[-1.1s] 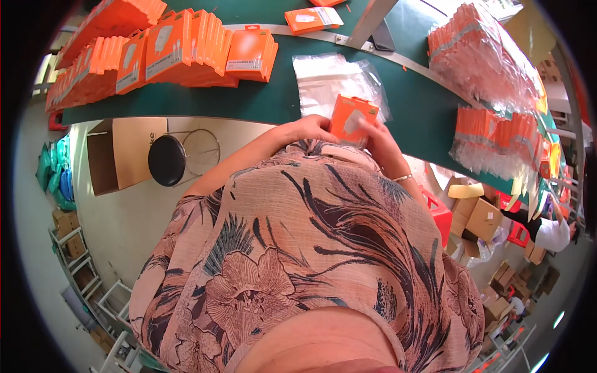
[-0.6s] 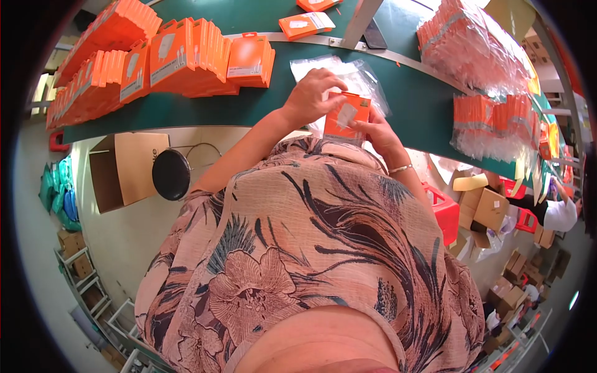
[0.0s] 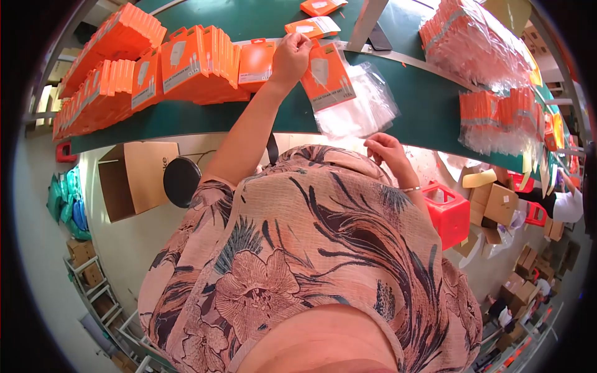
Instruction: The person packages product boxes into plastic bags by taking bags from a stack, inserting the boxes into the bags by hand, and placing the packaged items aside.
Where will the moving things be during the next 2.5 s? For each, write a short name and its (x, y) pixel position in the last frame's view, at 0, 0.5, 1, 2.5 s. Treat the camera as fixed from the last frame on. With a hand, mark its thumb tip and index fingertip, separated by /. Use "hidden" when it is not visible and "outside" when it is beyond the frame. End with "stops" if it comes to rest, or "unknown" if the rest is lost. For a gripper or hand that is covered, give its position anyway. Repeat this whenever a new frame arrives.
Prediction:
orange product box: (326, 76) (407, 94) (498, 111) hidden
clear plastic bag: (328, 84) (406, 97) (497, 116) hidden
left hand: (311, 42)/(307, 44) (402, 73)/(396, 74) (389, 105)/(386, 106) (327, 110)/(322, 105)
right hand: (370, 139)/(366, 140) (398, 115)/(428, 91) (488, 113)/(502, 107) (329, 106)/(333, 111)

